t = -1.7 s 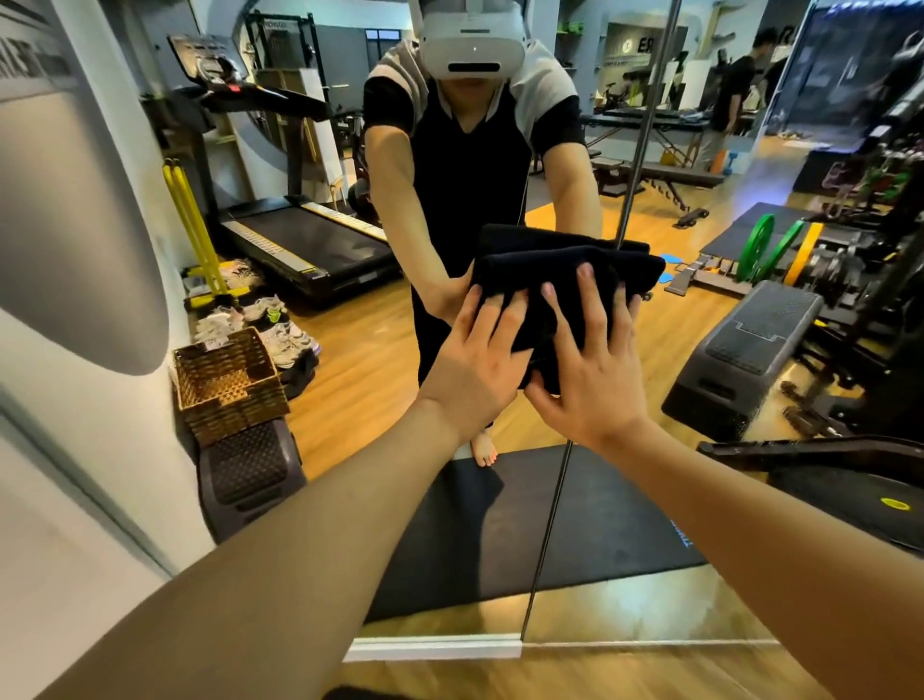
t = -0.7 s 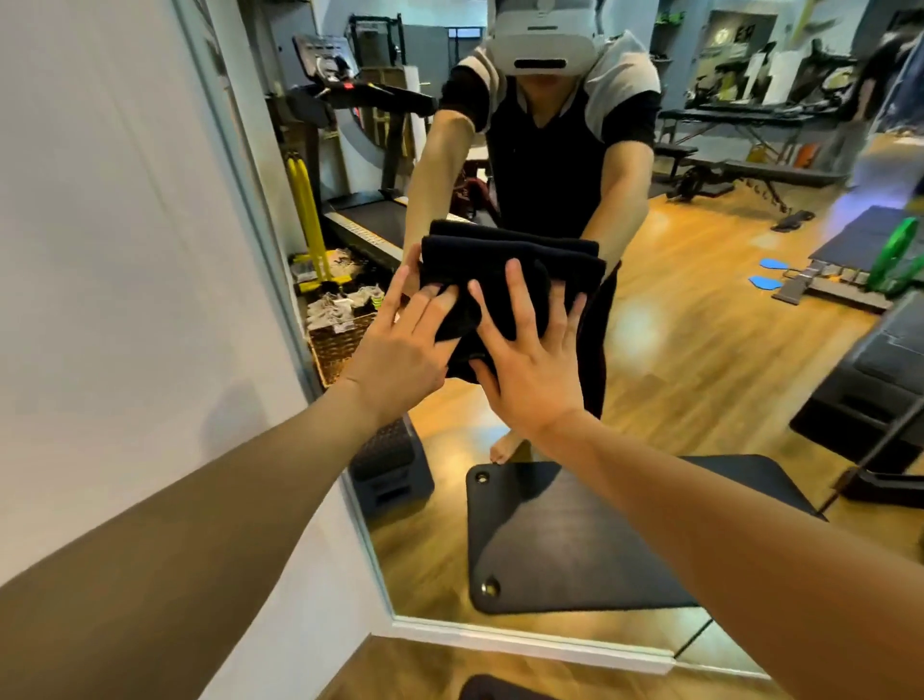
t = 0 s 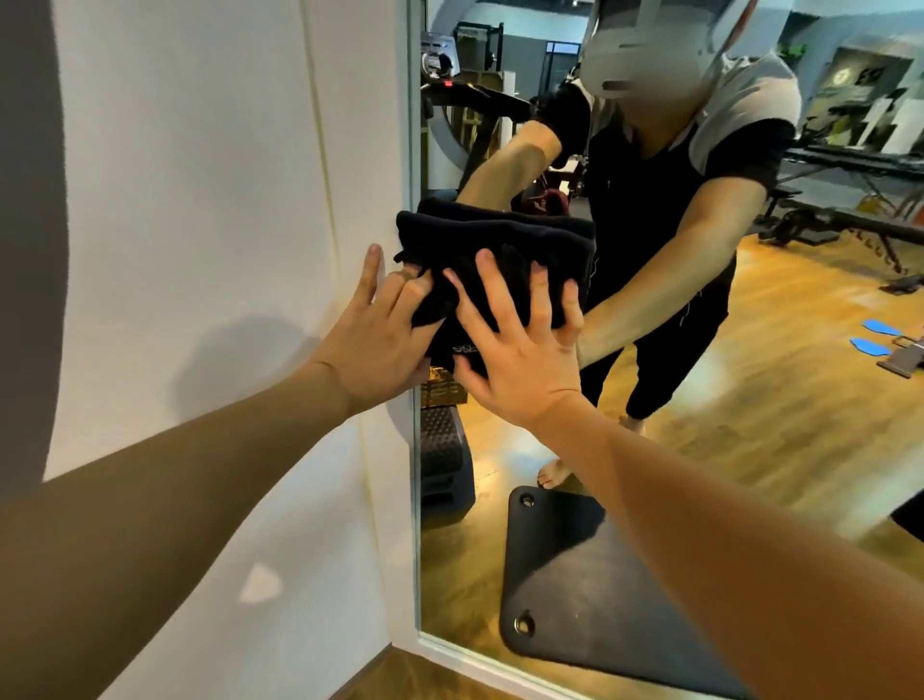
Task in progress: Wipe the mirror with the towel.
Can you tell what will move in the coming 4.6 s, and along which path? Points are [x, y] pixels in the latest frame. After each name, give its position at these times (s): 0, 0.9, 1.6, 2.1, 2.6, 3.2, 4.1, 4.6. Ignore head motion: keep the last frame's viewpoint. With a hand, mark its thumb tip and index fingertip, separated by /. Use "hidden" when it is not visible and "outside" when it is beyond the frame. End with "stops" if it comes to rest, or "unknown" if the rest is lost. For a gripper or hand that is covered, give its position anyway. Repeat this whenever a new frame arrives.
folded dark towel: [487, 286] [479, 358] [478, 360] [476, 364] [475, 381] [483, 436] [778, 449] [636, 423]
left hand: [423, 336]/[442, 281] [446, 412]/[441, 352] [447, 420]/[435, 363] [455, 418]/[438, 368] [456, 427]/[442, 379] [464, 473]/[449, 428] [734, 477]/[784, 424] [603, 451]/[614, 400]
right hand: [465, 341]/[462, 271] [461, 414]/[460, 349] [461, 419]/[456, 354] [465, 426]/[455, 363] [465, 432]/[458, 378] [479, 485]/[473, 442] [754, 481]/[801, 423] [618, 445]/[631, 401]

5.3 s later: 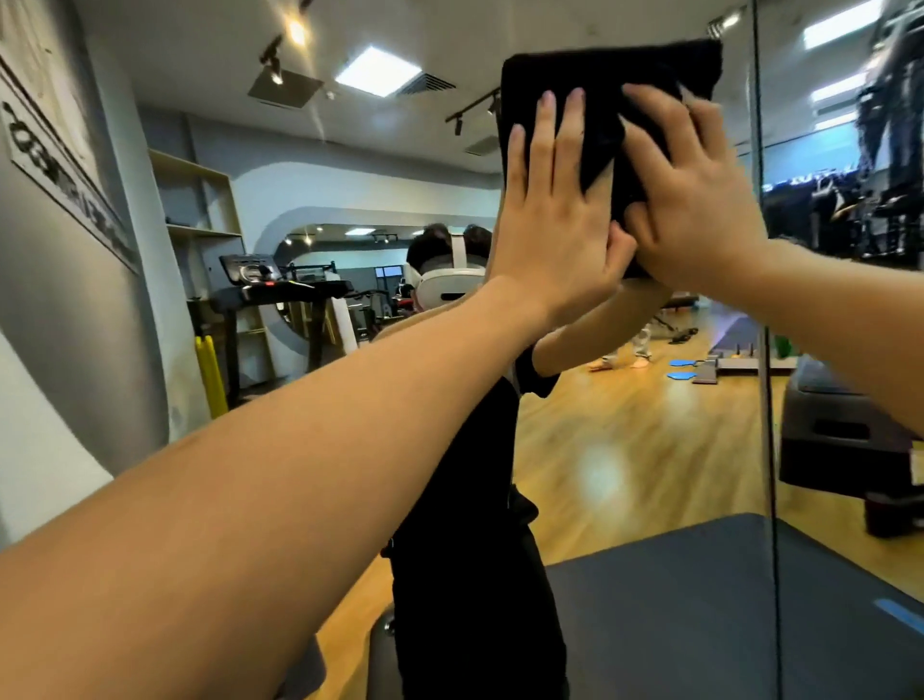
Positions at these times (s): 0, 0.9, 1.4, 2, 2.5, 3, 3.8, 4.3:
folded dark towel: [609, 152] [707, 265] [641, 343] [451, 407] [301, 424] [228, 447] [64, 494] [71, 537]
left hand: [612, 228]/[604, 135] [698, 308]/[682, 235] [621, 383]/[610, 308] [428, 453]/[418, 382] [270, 487]/[253, 407] [203, 519]/[177, 440] [40, 569]/[12, 487] [50, 611]/[33, 524]
right hand: [629, 189]/[621, 106] [712, 283]/[722, 226] [647, 365]/[652, 299] [454, 444]/[448, 366] [281, 494]/[267, 406] [203, 519]/[190, 433] [29, 582]/[7, 495] [39, 628]/[19, 539]

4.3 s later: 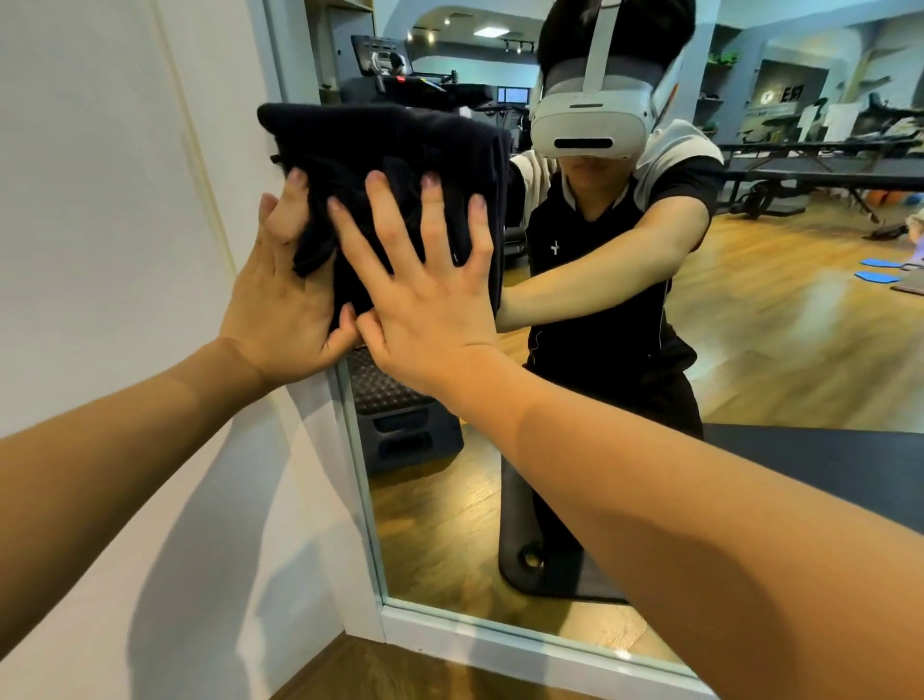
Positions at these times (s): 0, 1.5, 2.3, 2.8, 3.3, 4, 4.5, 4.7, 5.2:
folded dark towel: [387, 217] [820, 299] outside outside outside outside [901, 470] [828, 460] [627, 434]
left hand: [362, 290]/[347, 196] [762, 386]/[791, 305] outside outside outside outside [795, 534]/[855, 462] [729, 521]/[794, 456] [548, 486]/[574, 424]
right hand: [366, 298]/[352, 198] [836, 373]/[844, 281] outside outside outside outside [856, 536]/[883, 456] [787, 526]/[806, 446] [598, 502]/[599, 424]

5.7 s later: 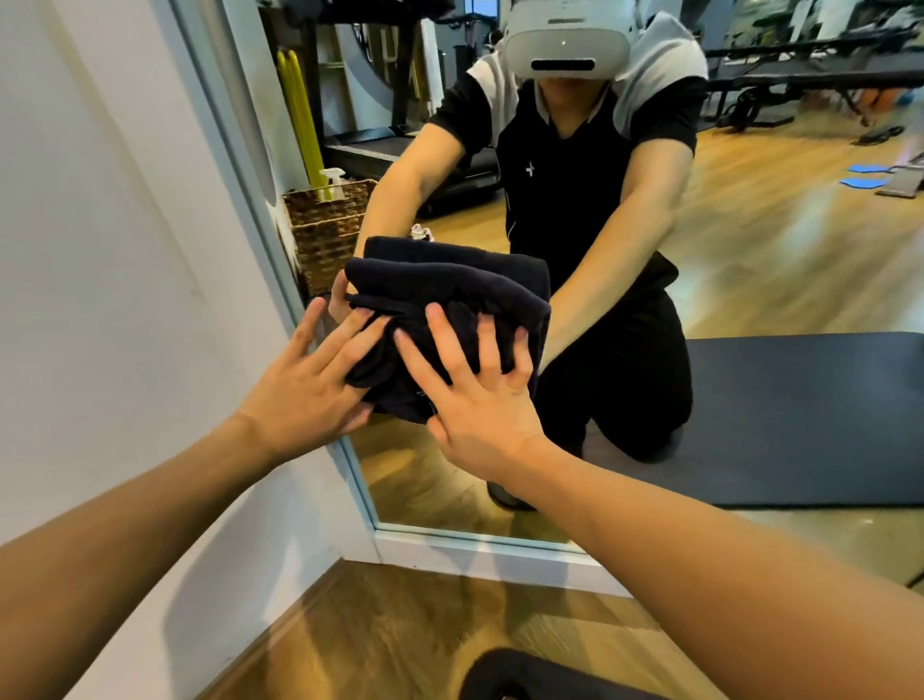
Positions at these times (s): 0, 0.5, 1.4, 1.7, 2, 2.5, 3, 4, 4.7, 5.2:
folded dark towel: [442, 335] [364, 346] [393, 433] [431, 444] [489, 452] [624, 469] [789, 485] outside [889, 553] [714, 542]
left hand: [377, 386]/[398, 331] [317, 398]/[321, 338] [348, 473]/[363, 445] [388, 489]/[402, 454] [442, 502]/[457, 464] [563, 517]/[576, 485] [711, 539]/[727, 503] [848, 566]/[846, 553] [792, 579]/[817, 551] [636, 563]/[648, 543]
right hand: [434, 408]/[411, 327] [366, 400]/[335, 343] [426, 486]/[386, 434] [470, 494]/[428, 445] [536, 496]/[491, 451] [674, 515]/[632, 470] [848, 526]/[804, 487] outside outside/[874, 551] [748, 593]/[702, 539]

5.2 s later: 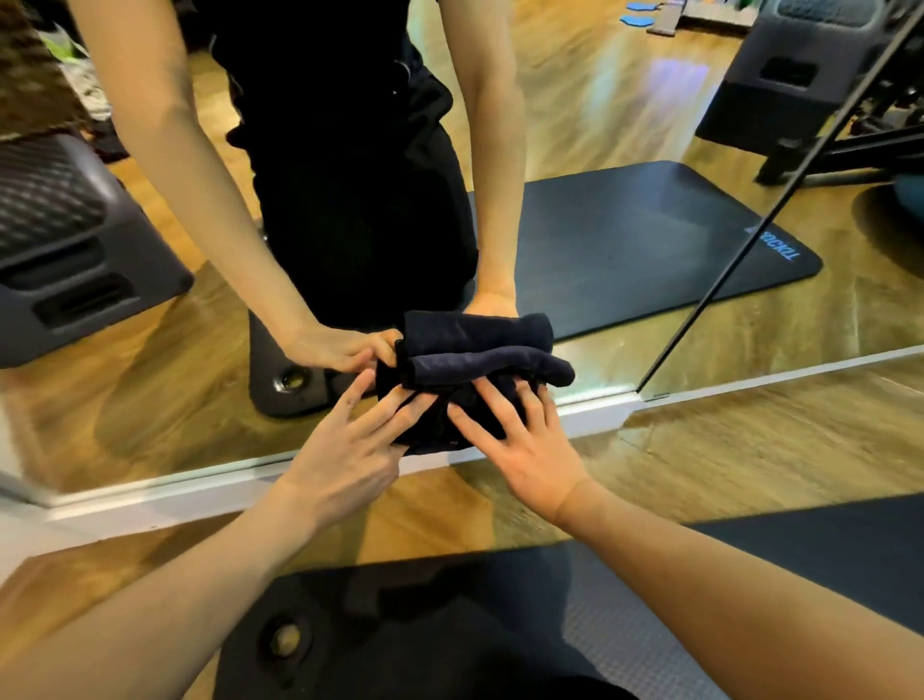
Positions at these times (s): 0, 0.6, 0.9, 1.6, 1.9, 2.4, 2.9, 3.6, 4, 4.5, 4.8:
folded dark towel: [474, 394] [242, 443] [125, 475] [118, 509] [196, 498] [388, 457] [561, 416] [631, 397] [650, 400] [665, 428] [817, 424]
left hand: [395, 441]/[409, 415] [139, 518]/[159, 489] [15, 546]/[17, 528] [48, 600]/[60, 559] [133, 580]/[148, 542] [333, 533]/[342, 495] [534, 468]/[550, 422] [584, 439]/[594, 409] [616, 401]/[623, 394] [649, 379]/[658, 371] [819, 368]/[805, 347]
right hand: [508, 435]/[460, 395] [271, 521]/[215, 454] [150, 541]/[88, 487] [157, 563]/[114, 508] [250, 544]/[207, 494] [444, 512]/[398, 454] [611, 461]/[570, 417] [662, 438]/[636, 412] [662, 396]/[655, 347] [686, 406]/[690, 399] [844, 374]/[849, 361]

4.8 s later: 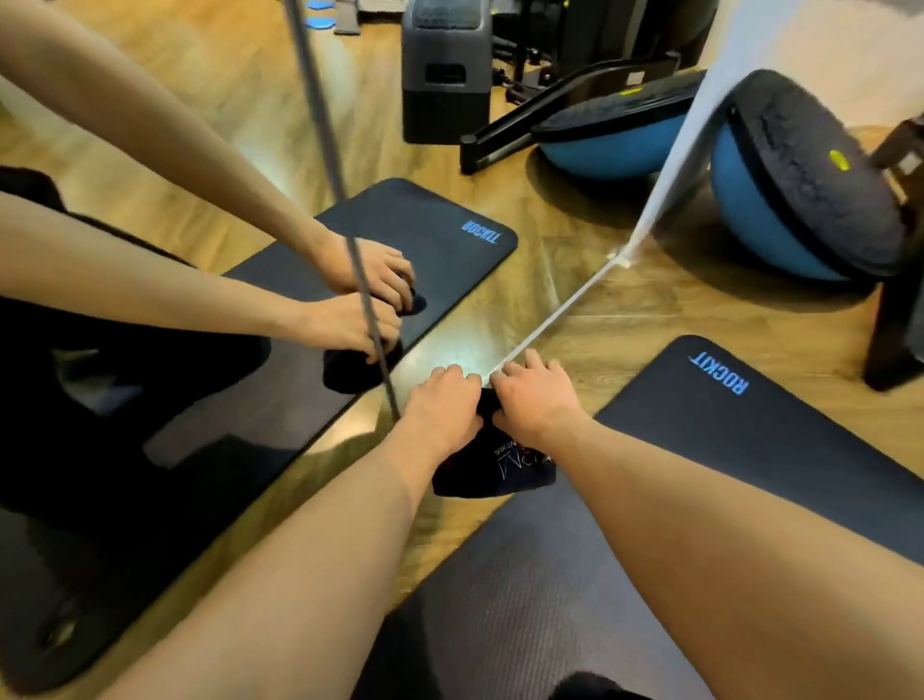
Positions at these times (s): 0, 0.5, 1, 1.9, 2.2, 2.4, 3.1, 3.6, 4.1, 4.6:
folded dark towel: [492, 447] [770, 251] [728, 95] hidden hidden hidden hidden hidden hidden hidden
left hand: [476, 408]/[467, 391] [709, 204]/[707, 190] [679, 31]/[666, 39] unknown
right hand: [492, 404]/[498, 386] [767, 199]/[751, 190] [754, 18]/[738, 24] unknown

